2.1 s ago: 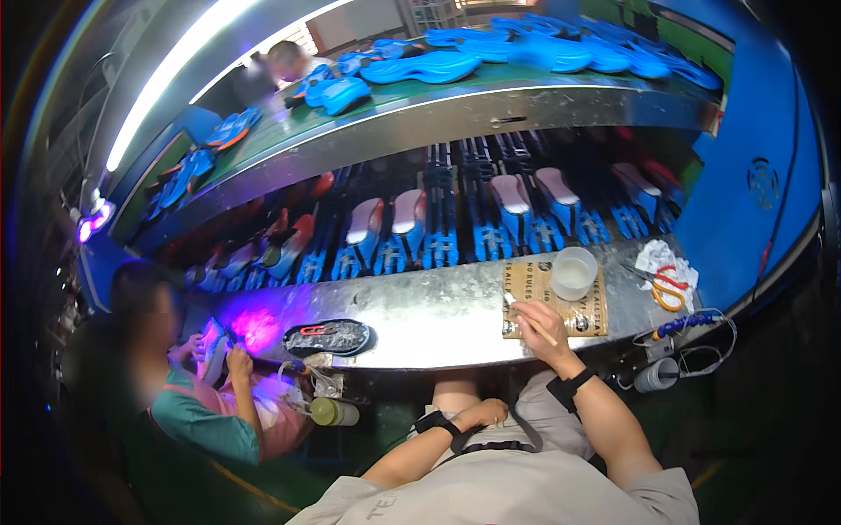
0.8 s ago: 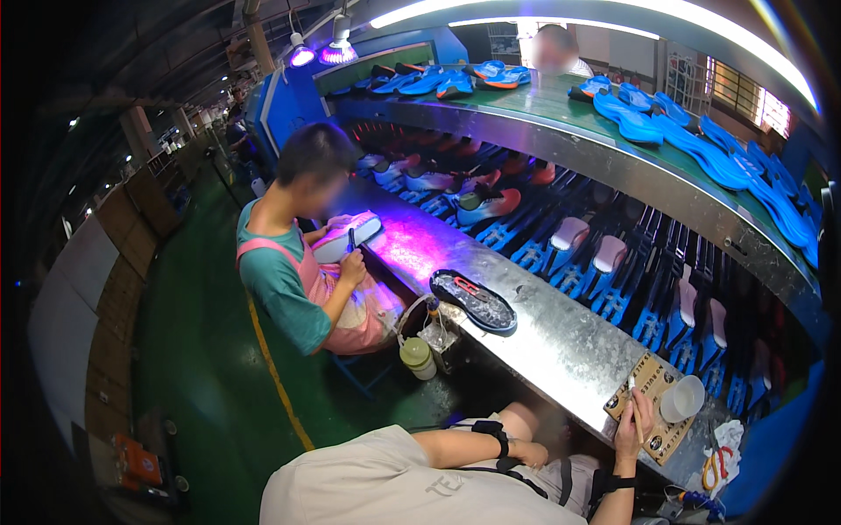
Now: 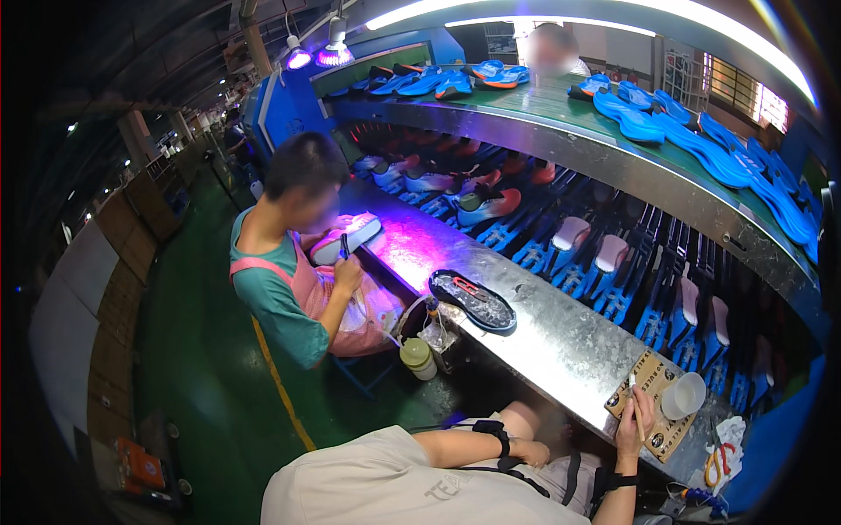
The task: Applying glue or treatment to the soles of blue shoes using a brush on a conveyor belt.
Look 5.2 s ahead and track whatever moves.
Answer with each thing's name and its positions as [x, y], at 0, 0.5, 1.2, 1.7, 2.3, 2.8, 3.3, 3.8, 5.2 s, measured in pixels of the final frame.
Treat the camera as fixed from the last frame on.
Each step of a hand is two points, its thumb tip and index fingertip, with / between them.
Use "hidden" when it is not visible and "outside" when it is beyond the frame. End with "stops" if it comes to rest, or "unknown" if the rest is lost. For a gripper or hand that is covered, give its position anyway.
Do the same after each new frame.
wooden-handled brush: [637, 408] [635, 407] [626, 419] [623, 416] [690, 411] [710, 396] [666, 393] [631, 366] [636, 417]
blue shoe sole: [502, 75] [502, 75] [511, 73] [509, 73] [536, 106] [557, 348] [555, 338] [569, 349] [562, 318]
left hand: [531, 470]/[537, 468] [542, 460]/[545, 458] [482, 85]/[484, 76] [491, 86]/[492, 83] [519, 134]/[520, 132] [535, 350]/[551, 352] [523, 347]/[551, 350] [545, 389]/[557, 354] [530, 352]/[554, 339]
right hand: [632, 404]/[635, 390] [630, 404]/[634, 390] [619, 412]/[626, 397] [618, 407]/[627, 393] [682, 399]/[684, 394] [696, 392]/[695, 393] [654, 383]/[653, 375] [614, 358]/[613, 348] [606, 406]/[605, 397]

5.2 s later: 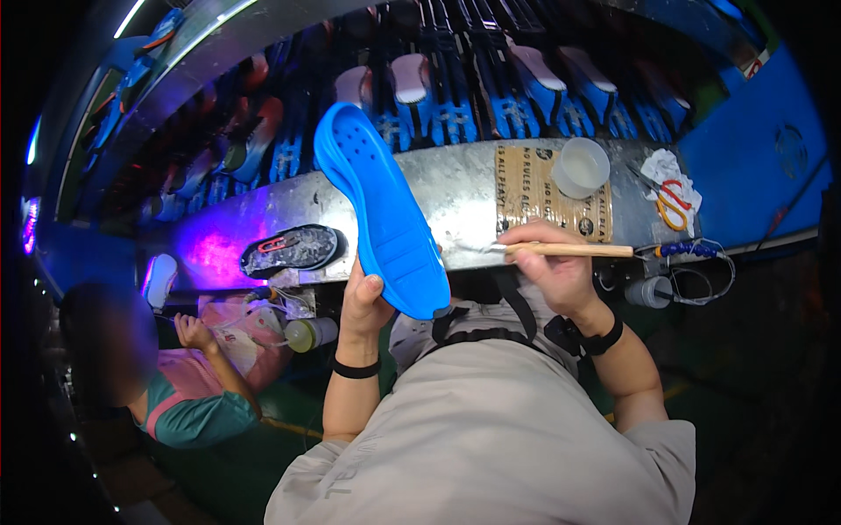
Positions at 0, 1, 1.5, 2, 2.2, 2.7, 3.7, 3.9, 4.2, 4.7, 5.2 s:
wooden-handled brush: [559, 249] [542, 230] [536, 229] [613, 175] [616, 158] [616, 167] [520, 234] [518, 247] [515, 264] [541, 223] [536, 230]
blue shoe sole: [382, 210] [158, 23] [167, 30] stops
blue shoe sole: hidden [109, 98] [124, 86] [293, 222] [398, 282] [442, 262] [424, 243] [415, 237] [409, 235] [369, 238] outside
left hand: [378, 280]/[401, 223] [151, 36]/[147, 50] [125, 100]/[127, 112] [175, 186]/[156, 163] [331, 197]/[349, 186] [425, 293]/[441, 244] [405, 271]/[416, 221] [399, 266]/[407, 215] [391, 260]/[397, 212] [314, 257]/[380, 239] [164, 33]/[224, 7]
right hand: [514, 260]/[504, 251] [525, 227]/[523, 218] [518, 227]/[516, 216] [590, 170]/[586, 161] [599, 161]/[598, 162] [593, 163]/[592, 159] [489, 244]/[481, 237] [487, 261]/[478, 250] [487, 278]/[477, 267] [523, 219]/[519, 206] [523, 225]/[520, 212]

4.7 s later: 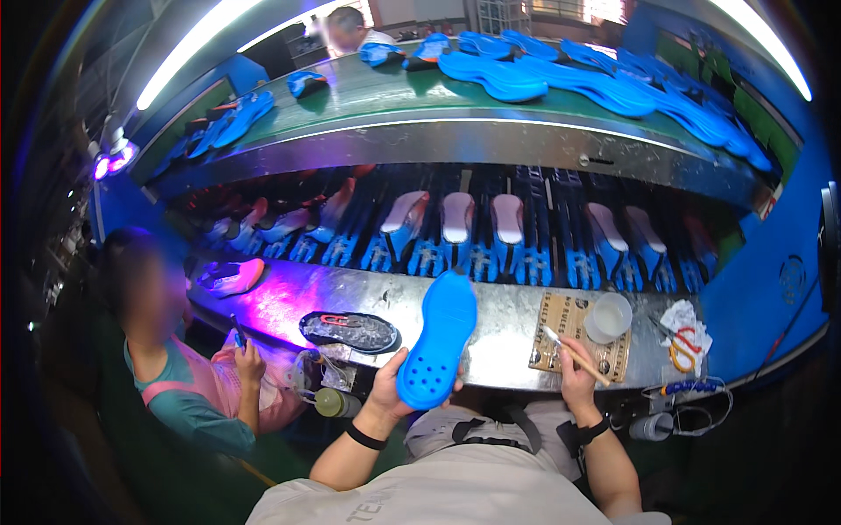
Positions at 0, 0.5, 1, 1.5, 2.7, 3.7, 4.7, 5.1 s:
wooden-handled brush: [577, 357] [571, 363] [563, 374] [558, 375] [629, 308] [541, 321] [538, 376] [570, 348]
blue shoe sole: [439, 341] [373, 83] stops
blue shoe sole: [246, 118] [246, 118] [246, 118] [298, 80] [441, 323] [472, 328] [447, 304] [439, 304]
left hand: [400, 342]/[454, 344] [354, 108]/[399, 114] [296, 99]/[296, 80] [303, 100]/[307, 90] [396, 343]/[446, 340] [468, 403]/[479, 350] [448, 383]/[459, 331] [424, 375]/[460, 344]
right hand: [564, 352]/[563, 341] [562, 358]/[561, 347] [553, 369]/[554, 355] [549, 371]/[551, 355] [613, 313]/[616, 313] [518, 320]/[517, 310] [512, 380]/[508, 373] [554, 342]/[553, 331]

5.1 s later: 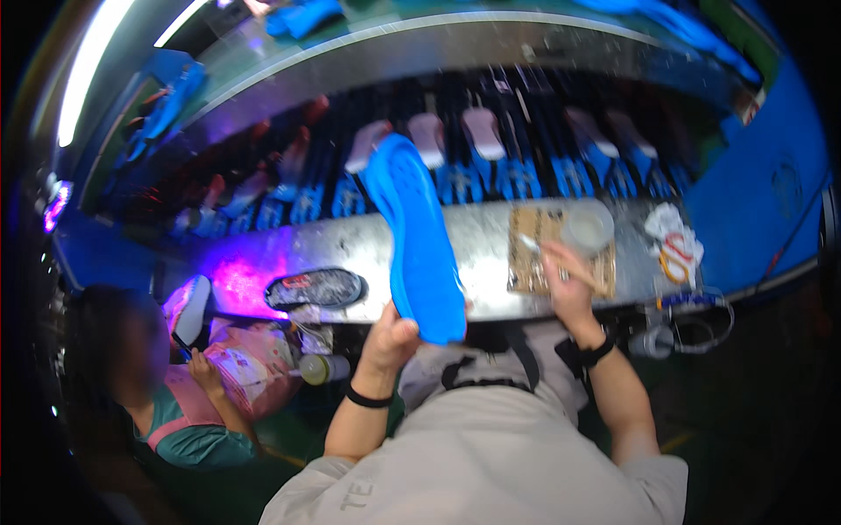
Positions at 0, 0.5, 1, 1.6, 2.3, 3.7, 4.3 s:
wooden-handled brush: [565, 265] [557, 276] [554, 282] [551, 275] [613, 218] [529, 281] [537, 315]
blue shoe sole: [415, 239] outside [311, 10] stops
blue shoe sole: [175, 100] [175, 100] [176, 92] [181, 105] [434, 313] [445, 296] [433, 284]
left hand: [415, 325]/[447, 279] [214, 35]/outside [175, 118]/[150, 120] [132, 165]/[131, 172] [406, 294]/[445, 276] [428, 317]/[443, 275] [416, 307]/[427, 263]
right hand: [547, 260]/[545, 249] [546, 274]/[543, 260] [542, 278]/[540, 263] [535, 272]/[534, 259] [598, 224]/[599, 225] [504, 289]/[498, 278] [507, 325]/[498, 317]

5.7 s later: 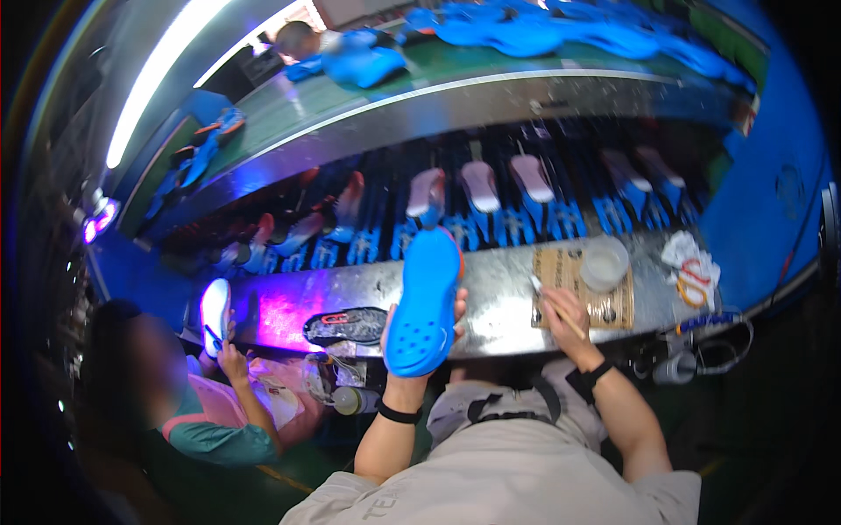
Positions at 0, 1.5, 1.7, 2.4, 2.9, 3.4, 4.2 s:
wooden-handled brush: [559, 307] [557, 310] [560, 313] [559, 320] [559, 314] [565, 306] [659, 244]
blue shoe sole: [424, 302] [298, 84] [305, 87] [318, 81] [318, 81] [318, 81] hidden
blue shoe sole: hidden [215, 118] [215, 118] [230, 120] [236, 117] [270, 136] [536, 287]
left hand: [398, 308]/[441, 288] [328, 99]/[315, 92] [328, 84]/[296, 88] [237, 134]/[232, 128] [259, 134]/[257, 135] [301, 161]/[302, 158] [526, 326]/[527, 297]
right hand: [547, 304]/[545, 291] [545, 307]/[542, 295] [546, 307]/[544, 296] [548, 314]/[545, 304] [547, 312]/[543, 306] [554, 303]/[549, 292] [650, 248]/[649, 249]

